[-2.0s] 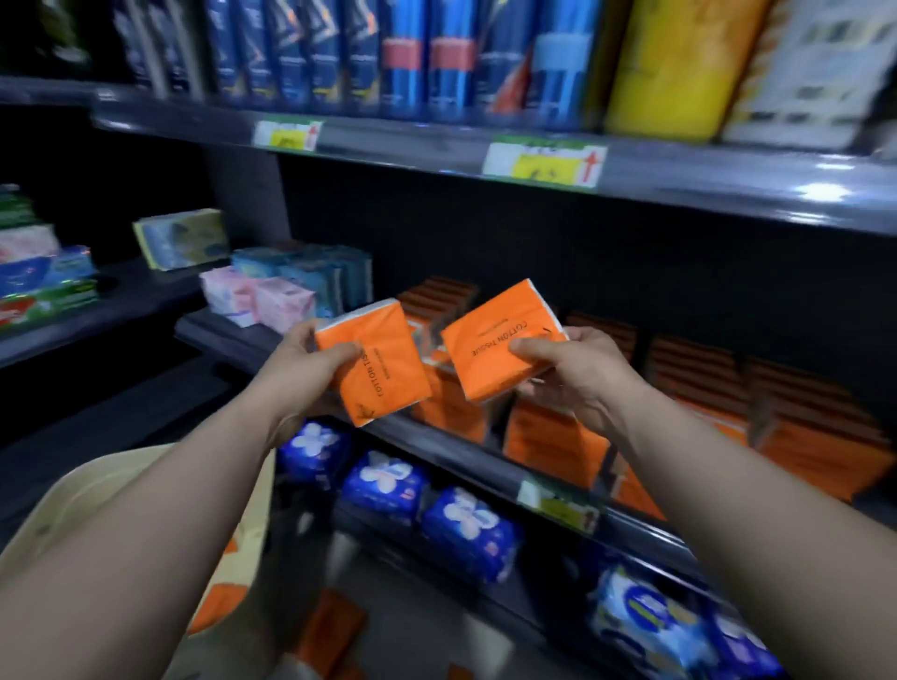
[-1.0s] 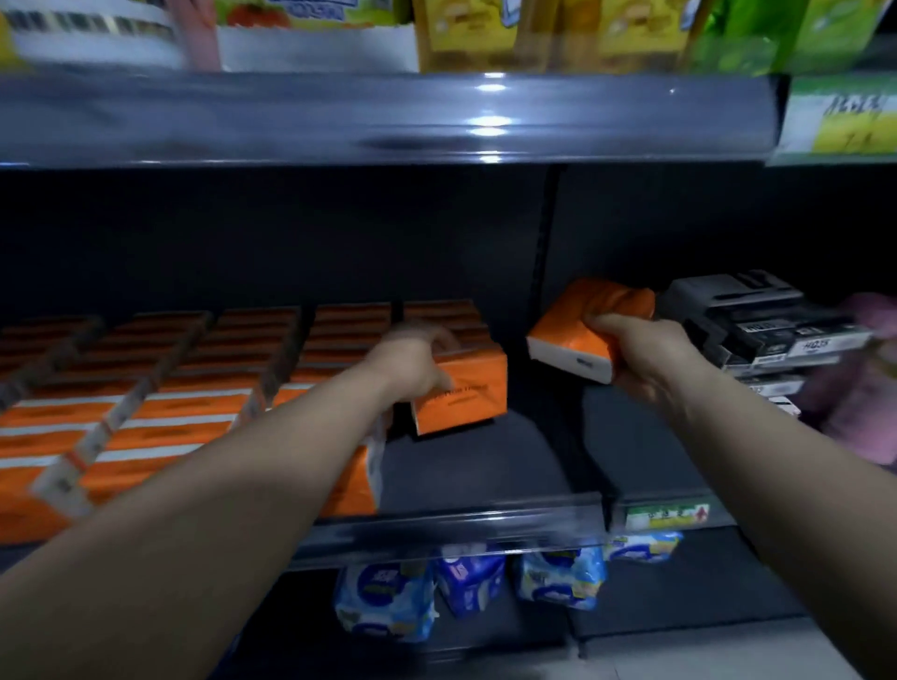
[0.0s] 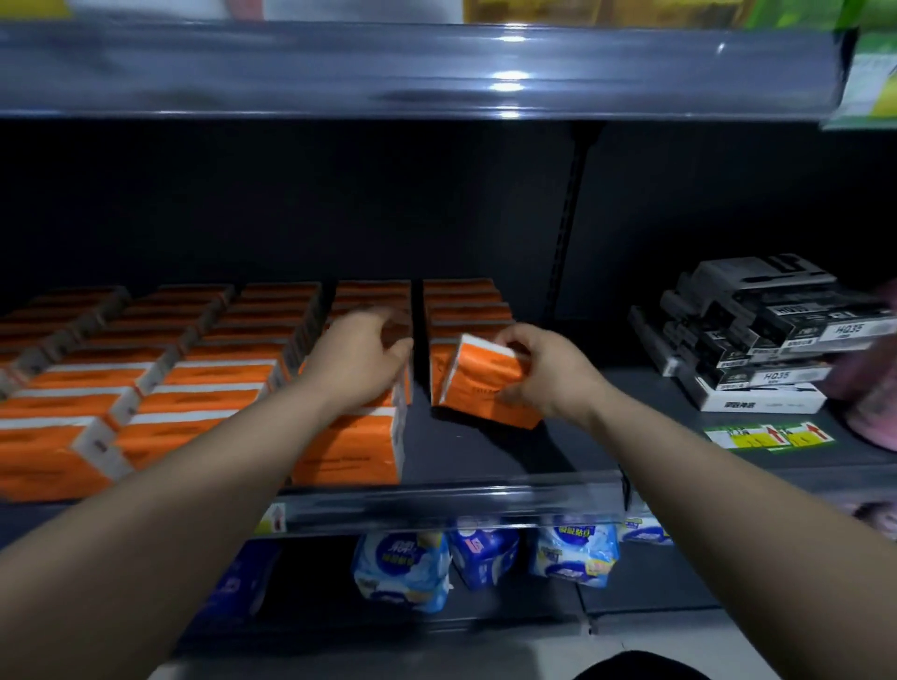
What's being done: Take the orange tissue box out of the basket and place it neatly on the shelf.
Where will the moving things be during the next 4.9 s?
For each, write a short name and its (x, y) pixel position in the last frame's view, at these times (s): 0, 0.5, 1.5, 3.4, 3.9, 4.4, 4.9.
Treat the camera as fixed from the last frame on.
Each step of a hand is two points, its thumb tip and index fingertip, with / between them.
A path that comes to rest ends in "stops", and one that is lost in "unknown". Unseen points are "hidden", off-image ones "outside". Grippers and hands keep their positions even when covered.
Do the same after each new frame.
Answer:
orange tissue pack: (489, 381) (464, 393) hidden hidden hidden hidden hidden
left hand: (411, 335)/(405, 317) (365, 355)/(363, 327) outside outside outside outside outside
right hand: (498, 397)/(490, 353) (460, 381)/(456, 330) outside unknown

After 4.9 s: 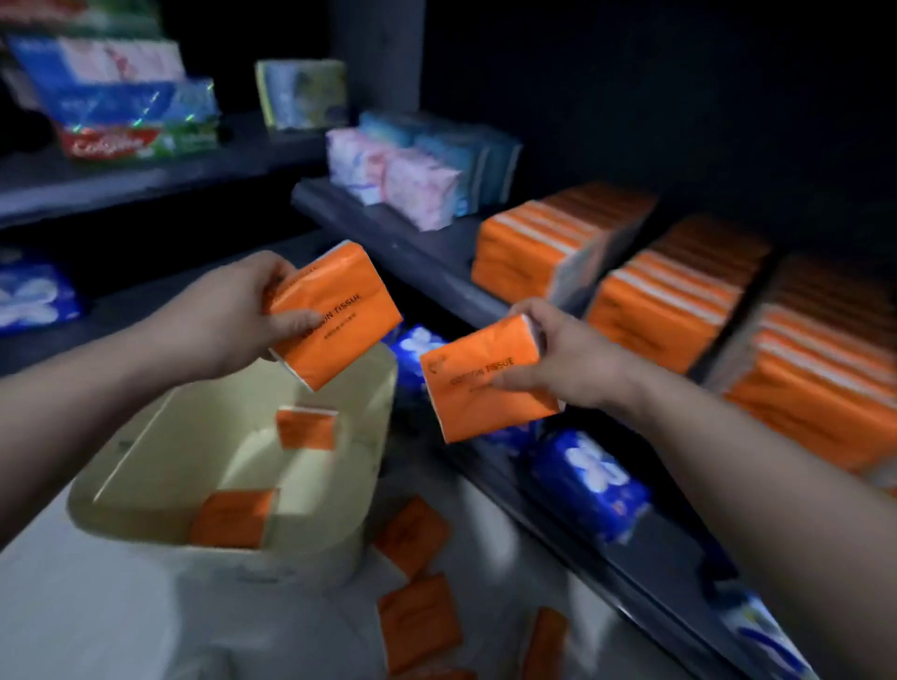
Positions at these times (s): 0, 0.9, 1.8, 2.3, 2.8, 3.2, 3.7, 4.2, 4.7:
orange tissue pack: (334, 313) outside outside outside outside outside outside outside hidden
orange tissue pack: (488, 379) outside outside outside outside outside outside outside hidden
left hand: (322, 317)/(302, 294) outside outside outside outside outside outside outside (467, 353)/(459, 332)
right hand: (489, 383)/(499, 330) outside outside outside outside outside outside outside (592, 381)/(590, 330)

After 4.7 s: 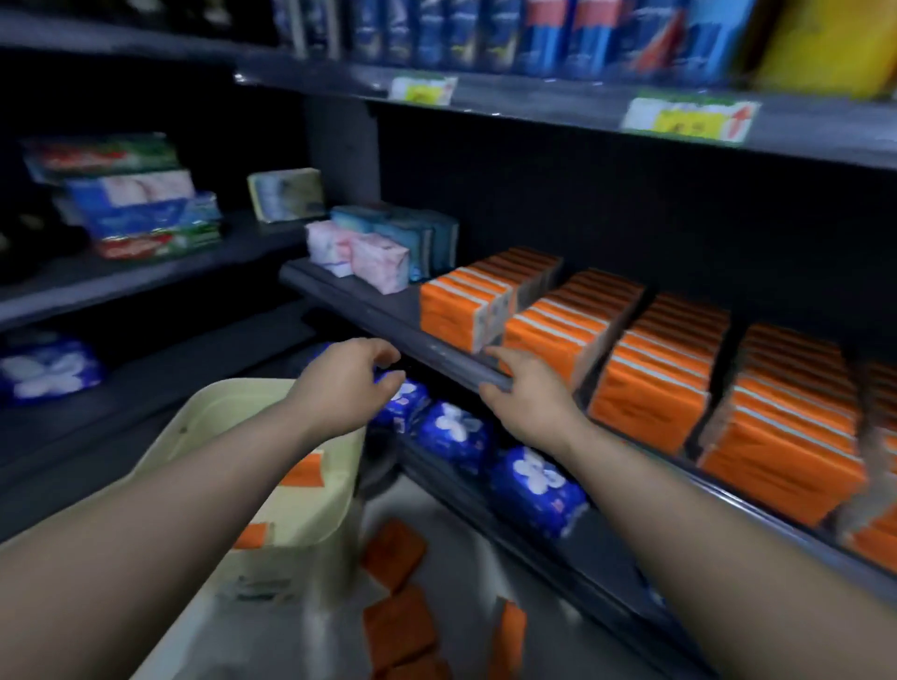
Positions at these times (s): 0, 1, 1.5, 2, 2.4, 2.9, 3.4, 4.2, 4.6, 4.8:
orange tissue pack: (252, 536) (252, 536) (242, 518) (231, 500) (194, 469) (185, 461) (269, 382) outside outside outside
orange tissue pack: (304, 471) (304, 471) (304, 471) (304, 471) (287, 477) (286, 481) (373, 370) outside outside outside
left hand: (400, 374)/(396, 362) (253, 487)/(252, 466) unknown
right hand: (484, 387)/(486, 354) (303, 437)/(300, 423) (306, 453)/(307, 434) (301, 452)/(297, 435) (269, 470)/(275, 457) (273, 481)/(285, 479) (373, 372)/(378, 366) outside outside outside

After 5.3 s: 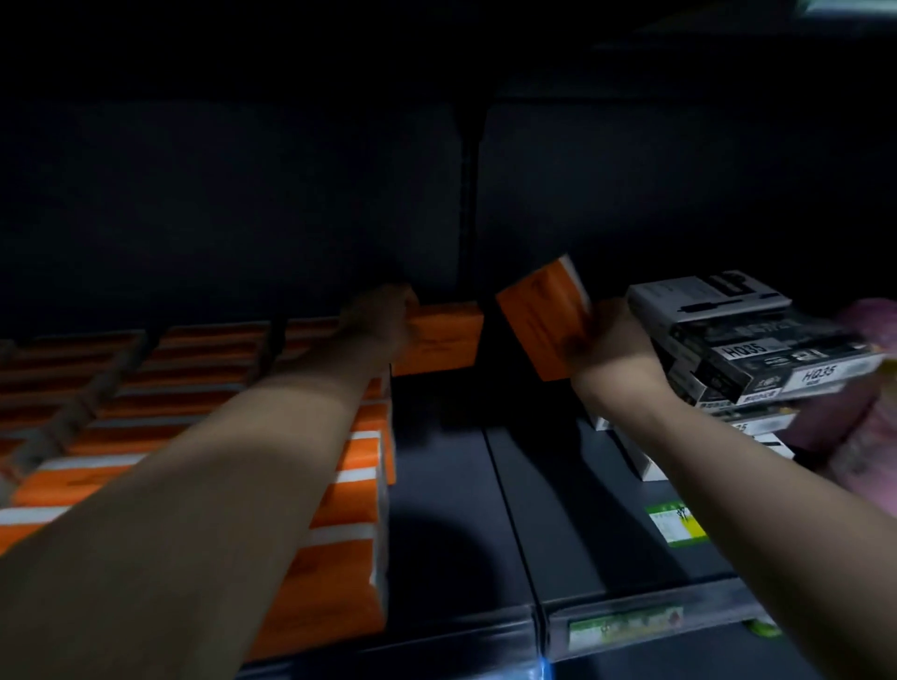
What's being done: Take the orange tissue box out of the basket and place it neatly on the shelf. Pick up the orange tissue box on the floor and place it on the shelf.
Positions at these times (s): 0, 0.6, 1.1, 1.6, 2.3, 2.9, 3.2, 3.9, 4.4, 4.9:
orange tissue pack: (437, 338) (416, 330) stops
orange tissue pack: (548, 317) (482, 352) (435, 365) (419, 365) (443, 350) stops
left hand: (410, 331)/(411, 300) (388, 308)/(380, 294) (350, 352)/(344, 341) (323, 354)/(315, 338) outside outside outside outside outside outside
right hand: (571, 345)/(578, 331) (528, 367)/(505, 331) (472, 349)/(451, 318) (425, 360)/(425, 319) outside outside outside outside outside outside

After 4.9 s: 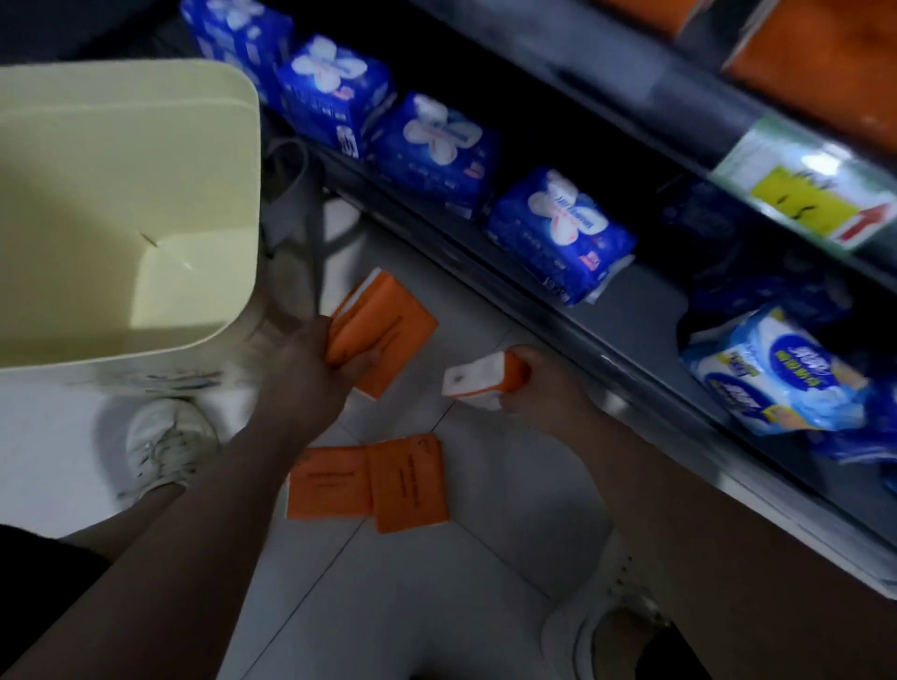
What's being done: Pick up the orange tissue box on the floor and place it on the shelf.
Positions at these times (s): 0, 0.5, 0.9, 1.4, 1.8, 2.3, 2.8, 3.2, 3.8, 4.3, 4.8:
orange tissue pack: (381, 332) (453, 225) hidden hidden hidden hidden outside outside outside stops
orange tissue pack: (485, 377) (674, 356) hidden hidden hidden hidden outside outside outside outside outside
left hand: (377, 350)/(347, 337) (444, 254)/(391, 236) unknown
right hand: (503, 400)/(495, 366) (709, 369)/(669, 308) unknown

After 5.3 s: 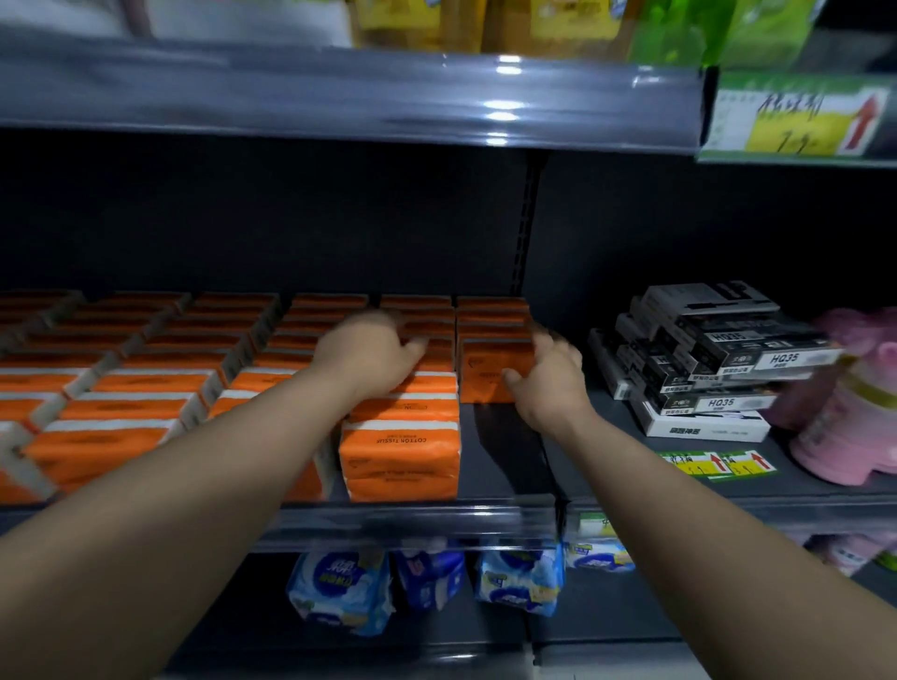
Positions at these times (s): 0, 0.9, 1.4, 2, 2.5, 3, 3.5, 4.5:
orange tissue pack: hidden outside outside outside outside outside outside (510, 323)
orange tissue pack: hidden outside outside outside outside outside outside (633, 328)
left hand: (428, 334)/(403, 325) outside outside outside outside outside outside (502, 310)/(470, 289)
right hand: (505, 366)/(529, 327) outside outside outside outside outside outside/(101, 617) (626, 321)/(644, 319)

